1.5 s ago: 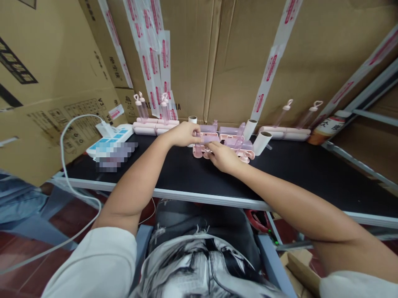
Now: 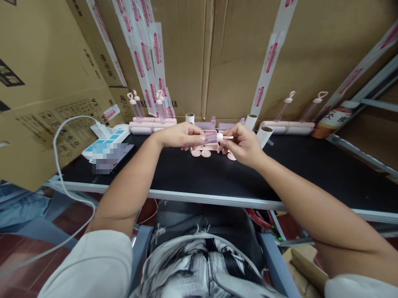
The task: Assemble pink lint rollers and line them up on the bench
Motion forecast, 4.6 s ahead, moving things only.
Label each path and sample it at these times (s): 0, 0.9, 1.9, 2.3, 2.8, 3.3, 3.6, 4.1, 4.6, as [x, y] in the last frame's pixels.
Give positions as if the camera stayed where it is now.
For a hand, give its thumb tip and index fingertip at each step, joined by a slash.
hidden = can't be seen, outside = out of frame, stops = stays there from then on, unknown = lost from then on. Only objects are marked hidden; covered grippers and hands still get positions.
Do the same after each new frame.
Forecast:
translucent purple handle tube: [207, 137] [208, 143] [200, 154] [200, 164] stops
pink heart-loop handle cap: [223, 137] [221, 145] hidden hidden hidden hidden [220, 167] stops
round pink end cap: [196, 152] [196, 152] [196, 152] [196, 152] [196, 152] [201, 147] [205, 144] [211, 138] [218, 138]
left hand: [207, 144]/[203, 146] [213, 152]/[210, 153] [204, 130]/[201, 132] [189, 125]/[190, 122] [195, 136]/[198, 136] [196, 154]/[196, 155] [199, 154]/[196, 156] [209, 143]/[206, 146] [193, 126]/[192, 114]
right hand: [218, 141]/[229, 140] [213, 148]/[221, 152] [212, 158]/[214, 156] [210, 169]/[212, 166] [203, 167]/[202, 157] [204, 163]/[204, 156] [206, 155]/[207, 151] [209, 149]/[210, 135] [213, 145]/[217, 131]

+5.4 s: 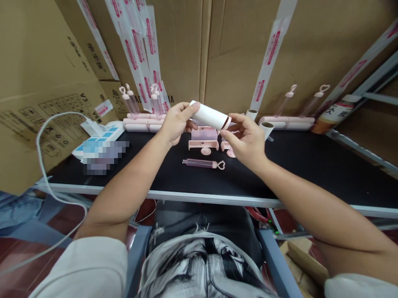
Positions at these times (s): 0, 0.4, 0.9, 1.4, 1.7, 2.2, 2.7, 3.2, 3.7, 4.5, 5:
white lint paper roll: [210, 117] [211, 117] [237, 111] [233, 117] [240, 112] [231, 120] [215, 133] [213, 135] [213, 137] [250, 120] [249, 121]
round pink end cap: [226, 124] [228, 123] [253, 122] [247, 125] [257, 120] [248, 125] [234, 134] [235, 135] [234, 138] [275, 125] [274, 124]
round pink end cap: [206, 151] [206, 151] [206, 151] [209, 154] [206, 143] [200, 124] [196, 131] [192, 133] [191, 135] hidden hidden
left hand: [201, 100]/[196, 112] [203, 102]/[199, 113] [209, 129]/[208, 134] [208, 153]/[204, 157] [206, 134]/[202, 134] [202, 125]/[202, 122] [198, 112]/[201, 116] [200, 97]/[214, 121] [204, 102]/[217, 117] [202, 141]/[201, 143] [197, 147]/[195, 148]
right hand: [219, 131]/[225, 115] [220, 132]/[224, 116] [244, 132]/[240, 106] [242, 132]/[236, 109] [251, 124]/[245, 104] [243, 128]/[237, 111] [228, 139]/[218, 125] [232, 138]/[220, 127] [230, 141]/[217, 128] [271, 131]/[235, 103] [282, 122]/[234, 102]

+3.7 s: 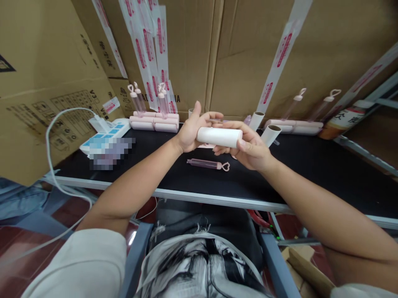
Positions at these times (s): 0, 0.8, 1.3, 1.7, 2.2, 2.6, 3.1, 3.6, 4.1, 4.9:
white lint paper roll: [220, 137] [260, 122] [259, 122] [257, 125] [227, 136] [232, 135] [227, 139] hidden hidden [222, 143]
round pink end cap: [241, 139] [285, 128] [284, 127] [290, 125] [245, 130] [246, 129] hidden hidden hidden hidden
pink roller frame: [206, 147] [212, 146] [211, 149] [209, 113] [224, 115] [229, 118] [224, 128] [224, 130] [225, 131] [216, 133]
left hand: [212, 102]/[223, 118] [207, 141]/[205, 144] [201, 147]/[199, 148] [208, 122]/[208, 121] [219, 109]/[222, 126] [225, 118]/[223, 127] [238, 151]/[222, 131] [243, 148]/[221, 132] [240, 145]/[222, 132] [226, 137]/[221, 123]
right hand: [238, 143]/[224, 128] [281, 134]/[243, 104] [294, 125]/[243, 103] [301, 119]/[236, 113] [250, 119]/[210, 138] [246, 121]/[219, 129] [235, 133]/[218, 141] [231, 133]/[221, 138] [231, 133]/[224, 139] [228, 132]/[218, 145]

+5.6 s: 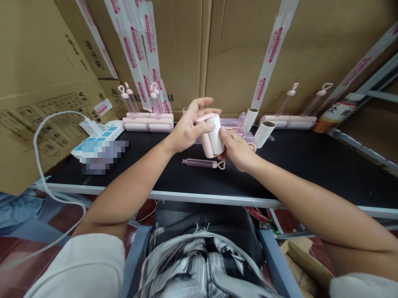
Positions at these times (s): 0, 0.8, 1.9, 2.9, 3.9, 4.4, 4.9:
translucent purple handle tube: [198, 163] [196, 162] [208, 136] [209, 137] [229, 116] [220, 125] [218, 128]
white lint paper roll: [216, 137] [184, 120] [185, 123] [187, 124] [214, 90] [200, 107] [199, 111]
pink roller frame: [206, 137] [195, 121] [194, 128] [196, 129] [222, 100] [211, 112] [208, 117]
translucent purple roller cover: [205, 138] [205, 138] [205, 138] [205, 138] [206, 136] [188, 102] [192, 106]
left hand: [215, 125]/[214, 105] [203, 110]/[196, 110] [207, 120]/[197, 114] [210, 123]/[197, 113] [205, 142]/[208, 128] [191, 109]/[188, 106] [191, 111]/[188, 101]
right hand: [220, 125]/[214, 143] [200, 166]/[197, 159] [212, 142]/[210, 145] [213, 142]/[210, 142] [233, 123]/[228, 121] [224, 130]/[221, 129] [222, 131]/[219, 133]

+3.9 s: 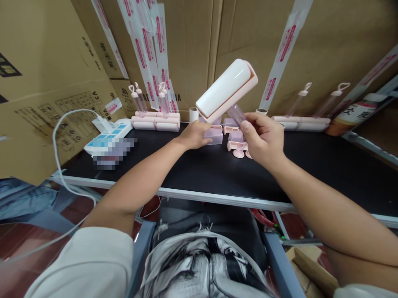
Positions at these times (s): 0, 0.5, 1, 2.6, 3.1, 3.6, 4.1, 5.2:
translucent purple handle tube: [238, 115] [228, 124] [226, 127] [188, 110] [156, 110] [133, 110] stops
pink heart-loop handle cap: hidden hidden hidden [186, 88] [151, 92] [127, 95] stops
white lint paper roll: [223, 89] [208, 106] [207, 110] [191, 137] [162, 134] [142, 132] stops
pink roller frame: [231, 99] [219, 111] [216, 116] [190, 130] [162, 127] [142, 125] stops
translucent purple roller cover: [213, 136] [196, 101] [200, 104] [191, 141] [163, 137] [142, 134] stops
translucent purple handle tube: [247, 133] [247, 133] [247, 133] [247, 133] [247, 133] [247, 133] [247, 132] [225, 123]
left hand: [211, 142]/[215, 128] [199, 108]/[196, 105] [199, 110]/[195, 100] [194, 118]/[190, 99] unknown
right hand: [241, 123]/[236, 121] [232, 130]/[228, 129] [229, 130]/[226, 133] [241, 120]/[232, 120] [235, 125]/[228, 124] [286, 93]/[275, 102] [261, 143]/[264, 147] [240, 129]/[249, 134]

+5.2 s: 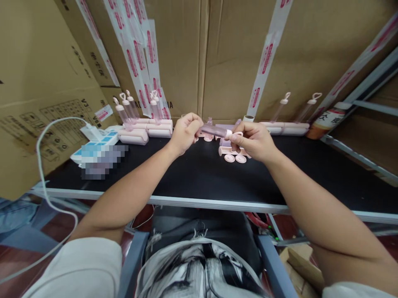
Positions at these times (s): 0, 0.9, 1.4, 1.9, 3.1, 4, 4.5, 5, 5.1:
translucent purple handle tube: [213, 131] [215, 133] [216, 133] [196, 135] [192, 157] stops
pink heart-loop handle cap: [234, 136] [236, 139] [230, 138] [201, 152] [177, 164] stops
white lint paper roll: [261, 137] [261, 137] [261, 137] [258, 140] [208, 117] [207, 119] [213, 126] [214, 130] [213, 131]
round pink end cap: [229, 158] [229, 158] [229, 158] [229, 158] [229, 158] [227, 152] [238, 121] [235, 131] [233, 134]
left hand: [201, 123]/[199, 125] [214, 123]/[207, 127] [215, 128]/[212, 128] [205, 118]/[194, 124] [208, 121]/[198, 121] [206, 118]/[197, 122] [212, 124]/[206, 129] [212, 129]/[206, 132] [212, 130]/[206, 131]
right hand: [227, 136]/[237, 141] [228, 139]/[240, 144] [230, 136]/[240, 141] [250, 117]/[251, 119] [229, 145]/[233, 151] [227, 159]/[221, 153] [236, 119]/[241, 121] [224, 140]/[234, 140] [222, 144]/[234, 143]

